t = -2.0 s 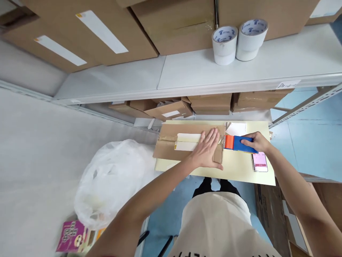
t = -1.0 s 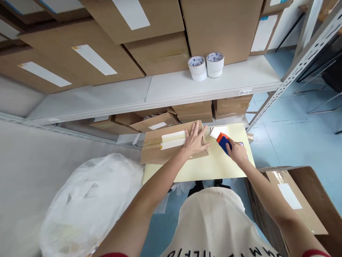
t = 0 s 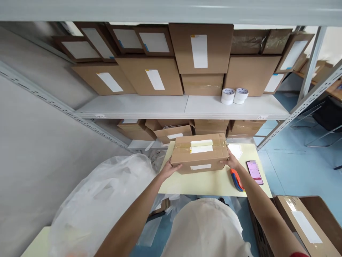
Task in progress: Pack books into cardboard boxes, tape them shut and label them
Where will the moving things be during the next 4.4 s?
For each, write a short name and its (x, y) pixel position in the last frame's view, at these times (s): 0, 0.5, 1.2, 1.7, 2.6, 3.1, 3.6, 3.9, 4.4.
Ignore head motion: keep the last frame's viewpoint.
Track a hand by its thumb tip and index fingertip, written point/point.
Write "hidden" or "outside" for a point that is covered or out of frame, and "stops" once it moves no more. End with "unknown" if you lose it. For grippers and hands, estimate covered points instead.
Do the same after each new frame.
brown cardboard box with white labels: (200, 153) (195, 166) (196, 163) (194, 162) (191, 162) (193, 164) (197, 159) (199, 156) (200, 156)
white adhesive label: (235, 151) (235, 151) (235, 151) (235, 151) (235, 151) (235, 151) (232, 150) (232, 149) (235, 143)
left hand: (183, 165)/(178, 155) (177, 155)/(174, 149) (177, 164)/(173, 156) (175, 164)/(170, 157) (204, 169)/(206, 159) (214, 174)/(216, 160) (220, 161)/(218, 151) (225, 151)/(224, 147) (233, 146)/(231, 143)
right hand: (220, 161)/(223, 145) (218, 149)/(222, 150) (213, 174)/(220, 165) (211, 177)/(218, 168) (214, 174)/(216, 163) (229, 159)/(230, 151) (230, 158)/(228, 152) (231, 155)/(228, 155) (233, 150)/(234, 154)

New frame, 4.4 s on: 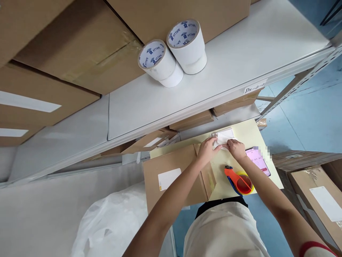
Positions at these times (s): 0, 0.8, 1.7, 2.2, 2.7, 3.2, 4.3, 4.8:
white adhesive label: (224, 137) (215, 145) (205, 143) (204, 138) (203, 138) (209, 143) (222, 142) (228, 159)
white adhesive label: hidden (226, 134) (226, 134) (224, 144) (226, 141) (228, 137) (226, 139) (226, 139)
left hand: (220, 146)/(218, 139) (204, 143)/(201, 146) (220, 143)/(217, 148) (215, 132)/(215, 136) (212, 130)/(214, 132) (218, 135)/(224, 135) (225, 137)/(232, 133) (223, 151)/(227, 147)
right hand: (224, 143)/(227, 146) (225, 146)/(223, 144) (219, 147)/(220, 149) (225, 144)/(223, 144) (231, 142)/(230, 144) (238, 144)/(230, 143) (237, 143)/(235, 134) (237, 191)/(237, 186)

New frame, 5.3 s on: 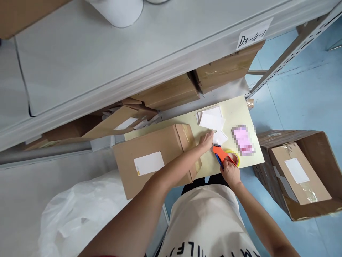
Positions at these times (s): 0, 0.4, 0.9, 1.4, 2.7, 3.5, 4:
brown cardboard box with white labels: (157, 161) (157, 161) (157, 161) (157, 161) (165, 158) (164, 172) (165, 170)
orange and blue tape dispenser: (226, 157) (227, 158) (222, 160) (217, 175) (201, 191) (194, 146) (197, 150)
left hand: (222, 136)/(221, 130) (214, 137)/(220, 127) (222, 147)/(222, 143) (211, 155)/(208, 158) (186, 175)/(193, 160) (168, 147)/(164, 131) (176, 153)/(169, 130)
right hand: (224, 166)/(223, 165) (224, 166)/(225, 165) (226, 170)/(227, 170) (223, 178)/(221, 183) (206, 184)/(199, 189) (196, 134)/(195, 137) (201, 157)/(198, 139)

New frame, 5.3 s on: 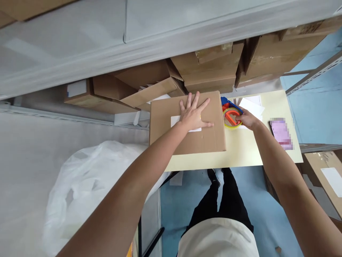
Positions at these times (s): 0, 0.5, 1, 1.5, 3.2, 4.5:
brown cardboard box with white labels: (187, 124) (188, 122) (191, 124) (188, 125) (175, 129) (175, 132)
orange and blue tape dispenser: (231, 113) (233, 172) (232, 130) (227, 113) (224, 118) (222, 223)
left hand: (212, 126)/(208, 99) (211, 126)/(208, 98) (194, 114)/(181, 92) (207, 118)/(201, 89) (211, 156)/(214, 123) outside/(212, 203)
right hand: (233, 119)/(229, 107) (236, 178)/(234, 157) (233, 138)/(233, 124) (229, 119)/(225, 107) (228, 125)/(224, 111) (224, 230)/(210, 248)

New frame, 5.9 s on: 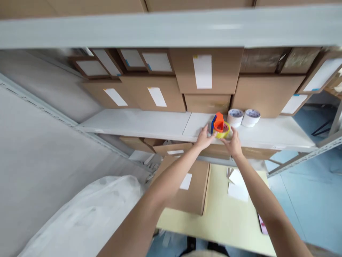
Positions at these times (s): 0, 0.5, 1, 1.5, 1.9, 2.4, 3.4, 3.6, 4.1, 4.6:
brown cardboard box with white labels: (183, 184) (182, 182) (184, 194) (188, 190) (183, 186) (183, 190) stops
white adhesive label: (238, 192) (238, 192) (238, 192) (238, 192) (238, 192) (237, 190) (196, 184) (162, 198) (118, 223) (127, 200)
left hand: (214, 132)/(209, 124) (149, 197)/(153, 199) (154, 193)/(155, 190) (162, 181)/(158, 169) (210, 187)/(213, 176) (234, 192)/(232, 185) (188, 193)/(193, 189) (148, 213)/(164, 204) (98, 229)/(122, 225) (113, 200)/(130, 204)
right hand: (222, 138)/(230, 128) (204, 217)/(206, 201) (211, 208)/(216, 217) (216, 194)/(217, 197) (228, 196)/(228, 191) (242, 194)/(249, 185) (188, 199)/(187, 191) (162, 209)/(162, 201) (115, 227)/(126, 216) (130, 204)/(130, 199)

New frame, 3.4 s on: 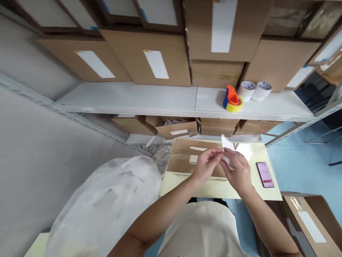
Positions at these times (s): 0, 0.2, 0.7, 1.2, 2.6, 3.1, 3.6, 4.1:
white adhesive label: (228, 147) (198, 162) (158, 187) (159, 166) (177, 153) (210, 139) (189, 169) (200, 174)
white label backing paper: hidden hidden hidden hidden (171, 141) (151, 128) hidden hidden
left hand: (223, 154)/(222, 153) (195, 170)/(202, 166) (159, 185)/(171, 184) (159, 164)/(170, 168) (173, 156)/(170, 159) (143, 121)/(144, 120) (196, 186)/(194, 180) (189, 172)/(188, 173)
right hand: (222, 160)/(220, 153) (202, 169)/(201, 163) (167, 185)/(171, 177) (170, 168)/(167, 165) (188, 151)/(190, 156) (216, 149)/(221, 153) (203, 173)/(205, 174) (216, 177)/(215, 175)

